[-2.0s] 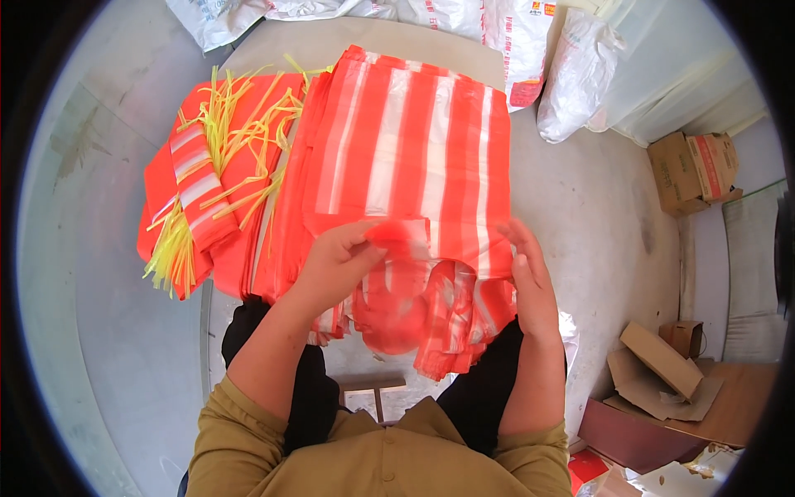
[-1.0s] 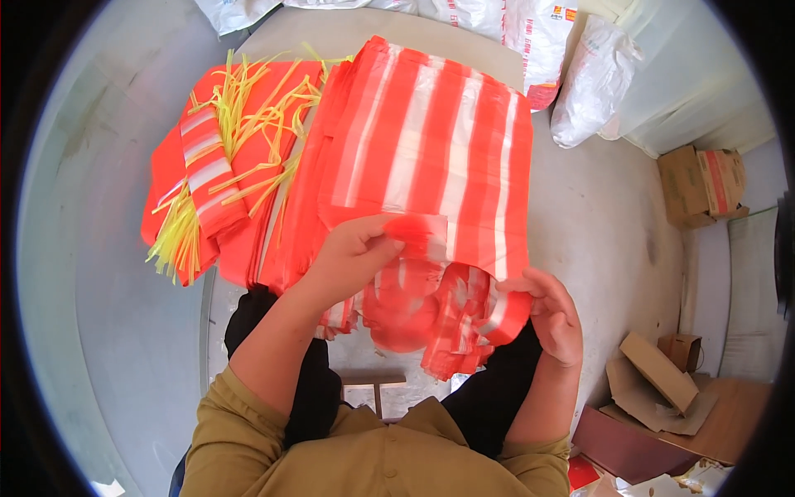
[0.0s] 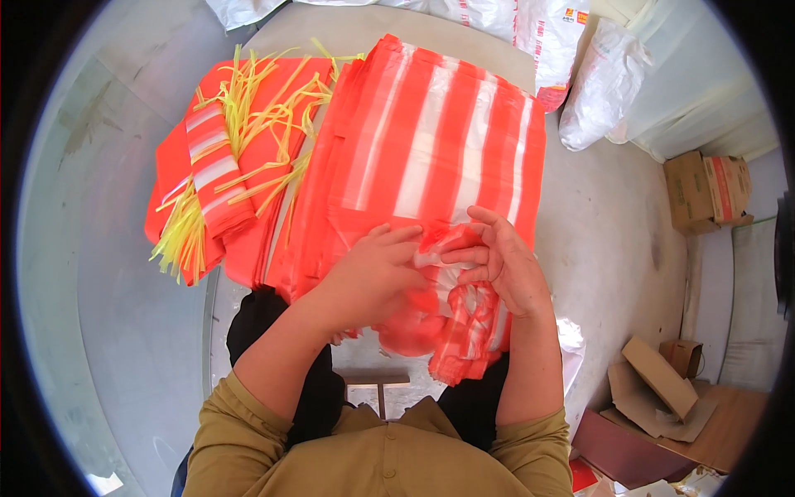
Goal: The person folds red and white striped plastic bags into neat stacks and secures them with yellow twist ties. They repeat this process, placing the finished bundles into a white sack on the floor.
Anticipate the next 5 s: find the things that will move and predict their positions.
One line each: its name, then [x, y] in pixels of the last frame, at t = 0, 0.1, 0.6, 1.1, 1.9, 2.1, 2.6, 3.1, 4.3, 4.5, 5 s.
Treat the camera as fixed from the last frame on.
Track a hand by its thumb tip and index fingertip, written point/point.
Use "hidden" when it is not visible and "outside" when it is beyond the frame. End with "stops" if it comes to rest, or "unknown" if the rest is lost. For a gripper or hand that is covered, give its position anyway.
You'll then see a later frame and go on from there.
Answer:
bundle of red and white striped plastic bags: [441, 164] [440, 164] [440, 163] [440, 163] [441, 160] [442, 160] [441, 158] [432, 197] stops
left hand: [394, 297]/[419, 286] [395, 297]/[419, 285] [399, 287]/[424, 273] [405, 276]/[420, 261] [415, 251]/[415, 229] [413, 260]/[421, 234] [383, 245]/[402, 226] [341, 284]/[356, 270] [339, 233]/[328, 234] [334, 235]/[323, 232] [328, 246]/[330, 236]
right hand: [495, 225]/[467, 211] [480, 233]/[464, 212] [446, 247]/[447, 211] [442, 253]/[438, 221] [443, 273]/[428, 246] [450, 268]/[434, 244] [459, 272]/[438, 242] [455, 301]/[432, 282] [505, 258]/[506, 257] [506, 257]/[507, 254] [509, 263]/[508, 249]

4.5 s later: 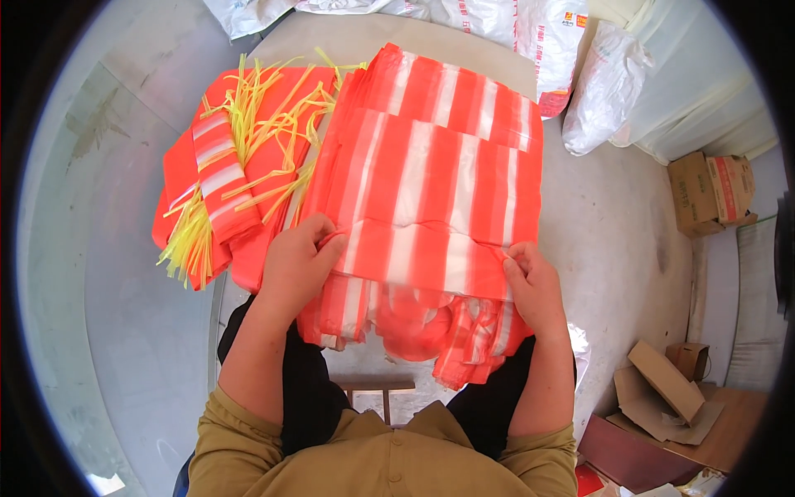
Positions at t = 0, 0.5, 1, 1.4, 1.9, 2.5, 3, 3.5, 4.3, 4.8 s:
bundle of red and white striped plastic bags: [432, 205] [433, 203] [431, 204] [434, 203] [431, 202] [421, 246] [426, 241] [431, 243] [431, 239] [423, 252]
left hand: [338, 241]/[328, 238] [332, 252]/[334, 242] [339, 264]/[338, 236] [323, 263]/[336, 231] [327, 261]/[335, 240] [321, 236]/[319, 233] [334, 224]/[323, 211] [341, 225]/[330, 212] [333, 267]/[358, 236] [316, 244]/[319, 228]
right hand: [508, 262]/[510, 258] [511, 268]/[510, 254] [503, 295]/[502, 259] [516, 289]/[505, 256] [516, 289]/[503, 257] [509, 269]/[509, 266] [511, 260]/[520, 246] [455, 297]/[458, 257] [485, 295]/[479, 254] [513, 281]/[515, 255]

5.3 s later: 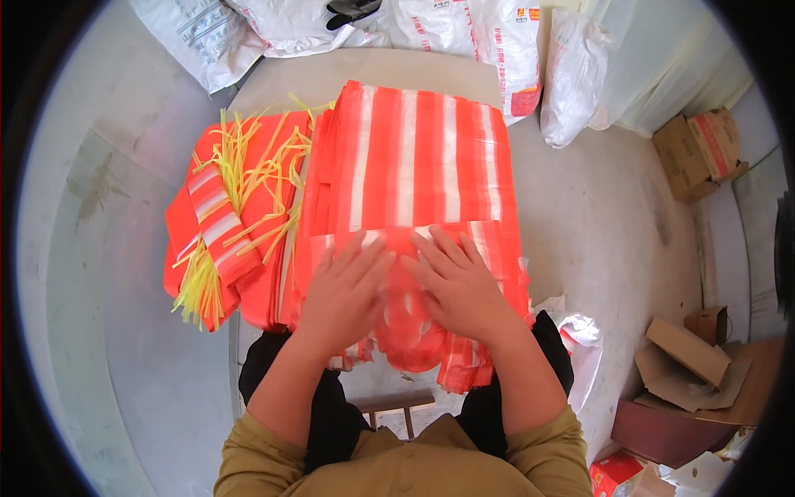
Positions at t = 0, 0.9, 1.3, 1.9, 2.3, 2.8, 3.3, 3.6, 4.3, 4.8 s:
bundle of red and white striped plastic bags: [404, 258] [425, 241] [427, 256] [424, 251] [424, 250] [422, 252] [430, 250] stops
left hand: [367, 291]/[381, 248] [340, 280]/[347, 254] [397, 315]/[388, 273] [438, 325]/[435, 260] [434, 316]/[453, 275] [437, 330]/[458, 293] [442, 335]/[462, 297] [443, 358]/[470, 318] [439, 387]/[469, 346] [429, 386]/[460, 352]
right hand: [430, 285]/[411, 252] [513, 239]/[523, 211] [477, 230]/[483, 207] [455, 235]/[460, 210] [440, 212]/[431, 204] [435, 157]/[422, 151] [416, 253]/[406, 212] [410, 211]/[404, 173] [444, 260]/[474, 201] [424, 254]/[466, 192]

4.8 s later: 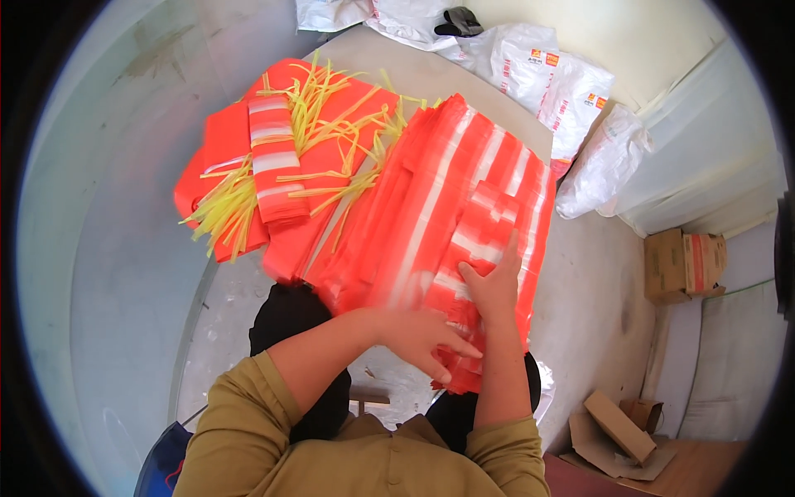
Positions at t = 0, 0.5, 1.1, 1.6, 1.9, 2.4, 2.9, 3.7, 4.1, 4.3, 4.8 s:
bundle of red and white striped plastic bags: [470, 268] [463, 271] [480, 290] [472, 281] [471, 280] [471, 277] [467, 279] [477, 278] stops
yellow twist tie: hidden [363, 178] [419, 216] [424, 229] [438, 240] [468, 272] [488, 271] [488, 270] [514, 287] [494, 275] [478, 283]
left hand: [442, 380]/[473, 357] [346, 229]/[349, 221] [435, 259]/[451, 266] [466, 299]/[452, 275] [463, 293]/[459, 260] [464, 295]/[448, 258] [460, 296]/[448, 266] [447, 271]/[456, 253] [455, 281]/[459, 275] [460, 294]/[468, 286] [459, 287]/[478, 269]
right hand: [462, 266]/[514, 229] [465, 263]/[519, 225] [496, 271]/[508, 248] [491, 272]/[518, 249] [508, 284]/[512, 268] [543, 321]/[539, 329] [535, 274]/[492, 266] [517, 270]/[502, 258] [546, 278]/[544, 264] [499, 277]/[495, 261] [470, 287]/[468, 275]

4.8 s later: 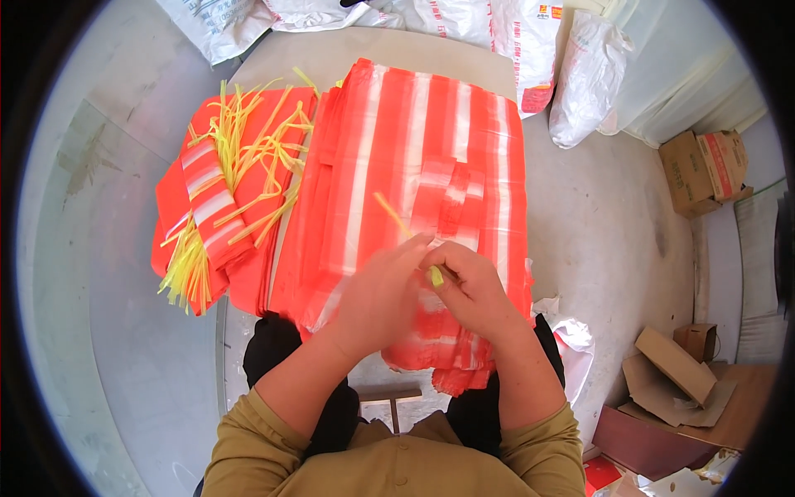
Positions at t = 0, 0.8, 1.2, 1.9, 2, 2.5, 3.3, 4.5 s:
left hand: [414, 281]/[425, 256] [419, 276]/[416, 271] [414, 270]/[414, 266] [379, 249]/[371, 249] [379, 247]/[369, 249] [416, 263]/[412, 278] [390, 244]/[399, 253] [416, 276]/[421, 261]
right hand: [429, 277]/[422, 263] [441, 267]/[432, 249] [434, 277]/[420, 254] [473, 264]/[477, 265] [474, 266]/[478, 268] [461, 256]/[458, 263] [442, 260]/[452, 271] [431, 277]/[435, 277]

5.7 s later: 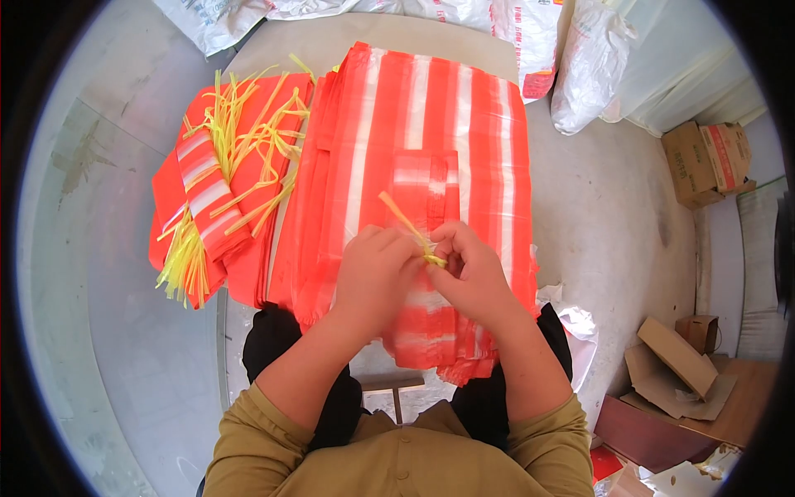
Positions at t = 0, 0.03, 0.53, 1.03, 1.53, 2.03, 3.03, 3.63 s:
bundle of red and white striped plastic bags: [425, 258] [425, 258] [425, 259] [401, 256] [400, 233] [454, 211] [561, 357] [529, 361]
yellow twist tie: [432, 257] [431, 257] [428, 256] [397, 255] [402, 233] [453, 201] [562, 357] [531, 360]
left hand: [416, 260]/[416, 254] [416, 260]/[416, 254] [391, 241]/[387, 226] [401, 268]/[396, 243] [377, 238]/[387, 215] [374, 266]/[374, 217] [349, 241]/[353, 199] [331, 237]/[337, 199]
right hand: [434, 268]/[433, 243] [434, 268]/[433, 242] [454, 268]/[459, 241] [451, 279]/[445, 216] [417, 287]/[429, 238] [468, 248]/[487, 203] [546, 378]/[558, 367] [517, 379]/[528, 369]

